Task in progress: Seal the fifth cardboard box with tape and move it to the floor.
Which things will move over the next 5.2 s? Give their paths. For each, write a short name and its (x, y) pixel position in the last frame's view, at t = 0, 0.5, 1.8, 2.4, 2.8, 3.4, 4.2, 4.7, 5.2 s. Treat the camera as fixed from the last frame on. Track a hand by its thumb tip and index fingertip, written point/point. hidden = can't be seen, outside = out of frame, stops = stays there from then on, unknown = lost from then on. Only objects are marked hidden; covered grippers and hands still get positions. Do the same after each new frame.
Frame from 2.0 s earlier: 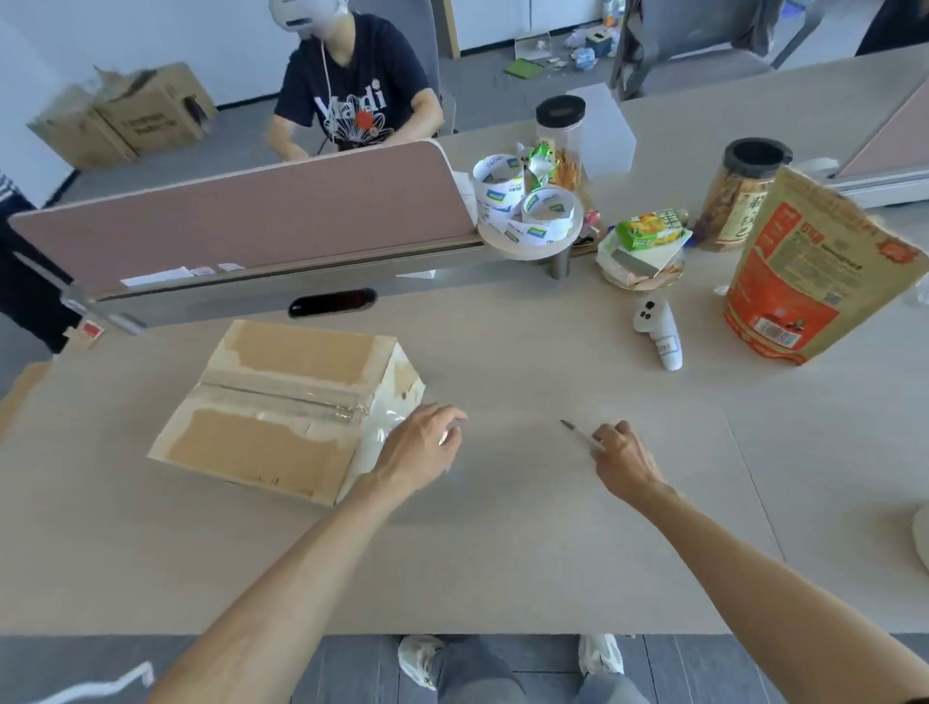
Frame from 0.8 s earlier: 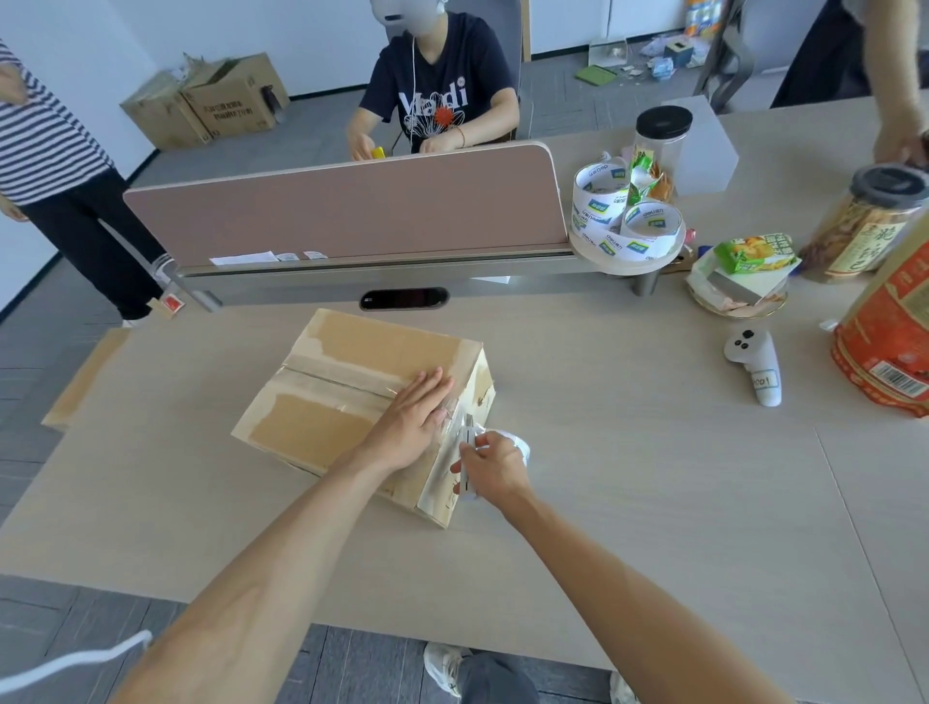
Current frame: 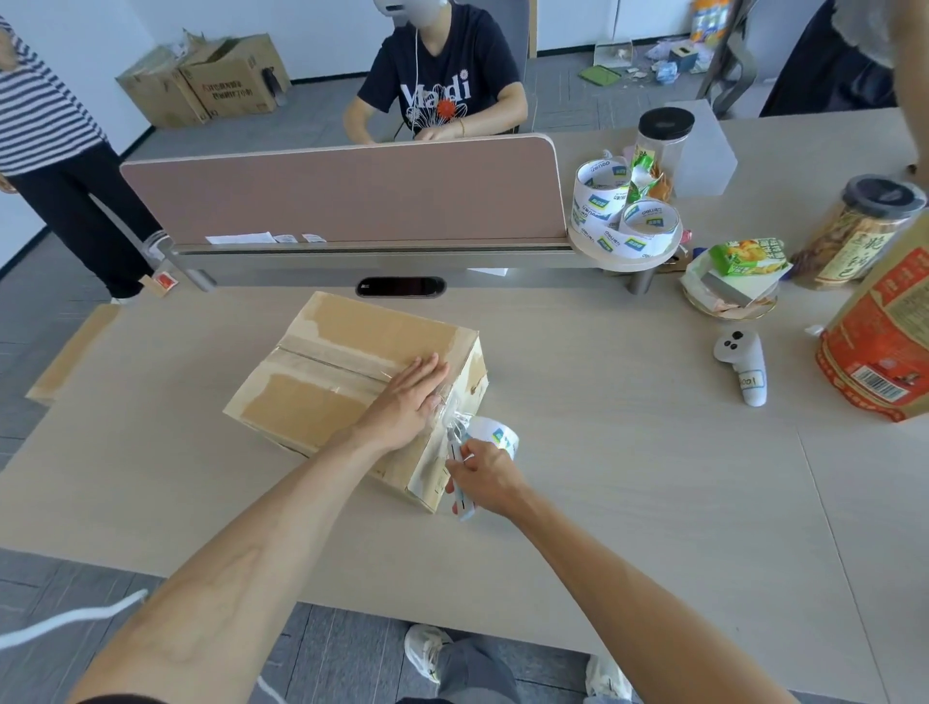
cardboard box with taped seam: (359, 395) (360, 396) (361, 398) (360, 406) (362, 409) (360, 401) (439, 407) stops
silver utility knife: (459, 467) (483, 435) (593, 442) (607, 450) stops
roll of clear packing tape: (492, 440) (492, 440) (492, 440) (488, 428) (496, 433) (550, 403) (380, 220) (482, 168) (504, 190)
left hand: (433, 391)/(442, 360) (431, 390)/(437, 358) (435, 392)/(443, 359) (444, 410)/(445, 360) (445, 411)/(445, 360) (496, 358)/(499, 376) (405, 211)/(406, 220) (487, 134)/(485, 146) (525, 116)/(510, 123)
right hand: (455, 463)/(455, 467) (482, 433)/(478, 437) (599, 448)/(599, 442) (463, 425)/(469, 420) (476, 431)/(474, 429) (531, 378)/(531, 378) (428, 214)/(462, 171) (512, 162)/(540, 123) (527, 166)/(554, 160)

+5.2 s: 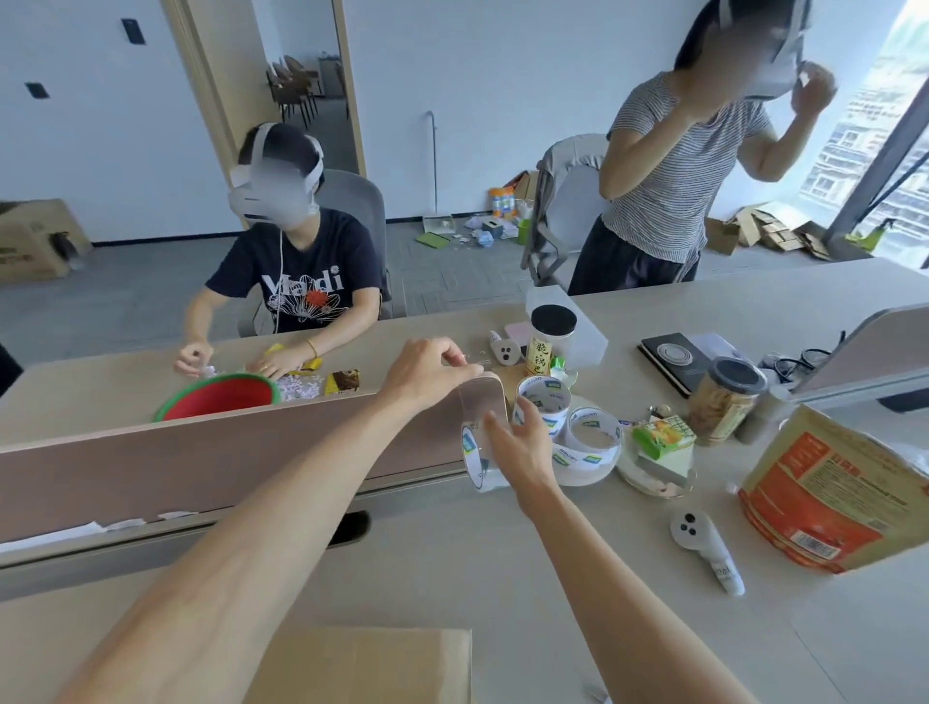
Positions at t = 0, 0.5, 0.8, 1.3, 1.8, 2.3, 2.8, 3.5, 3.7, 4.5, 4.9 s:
cardboard box with taped seam: (363, 669) (363, 669) (363, 669) (363, 669) (363, 669) (391, 655) (251, 666) outside outside outside outside
left hand: (479, 365)/(461, 370) (477, 359)/(457, 368) (467, 360)/(442, 364) (402, 577)/(428, 544) outside outside outside unknown
right hand: (490, 414)/(507, 397) (478, 413)/(499, 403) (481, 413)/(496, 415) (515, 527)/(505, 520) outside outside outside unknown

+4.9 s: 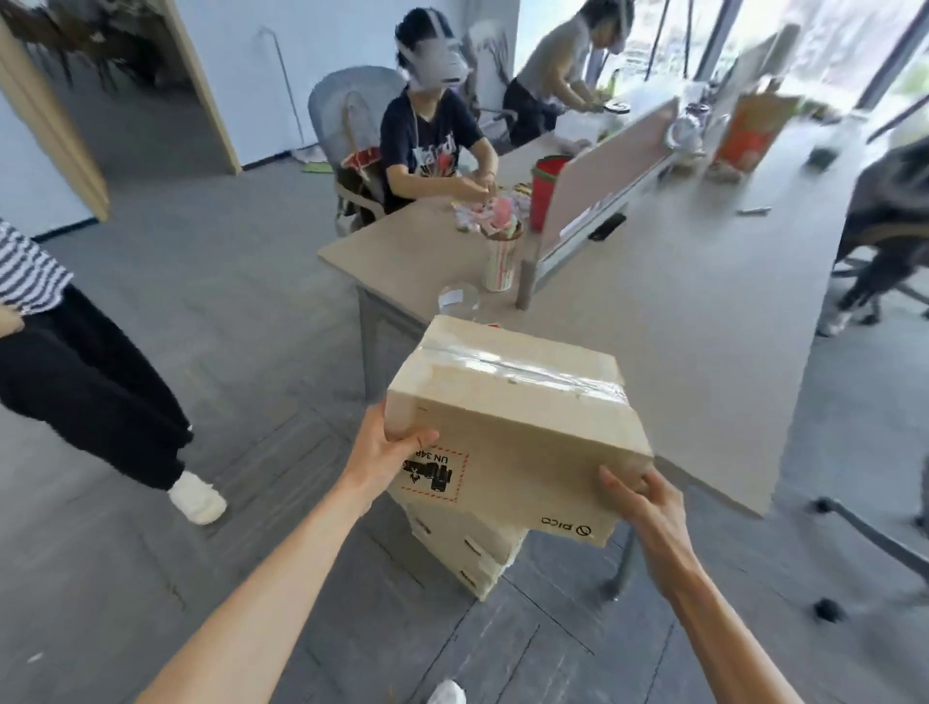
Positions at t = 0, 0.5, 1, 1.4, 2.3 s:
cardboard box with taped seam: (515, 428) (495, 407) (488, 413) (488, 418) (480, 421)
left hand: (437, 438)/(422, 418) (426, 399)/(418, 381) (410, 418)/(413, 385) (409, 431)/(410, 396) (382, 424)/(399, 393)
right hand: (608, 478)/(600, 463) (528, 456)/(541, 456) (487, 477)/(524, 473) (497, 495)/(527, 467) (489, 515)/(518, 480)

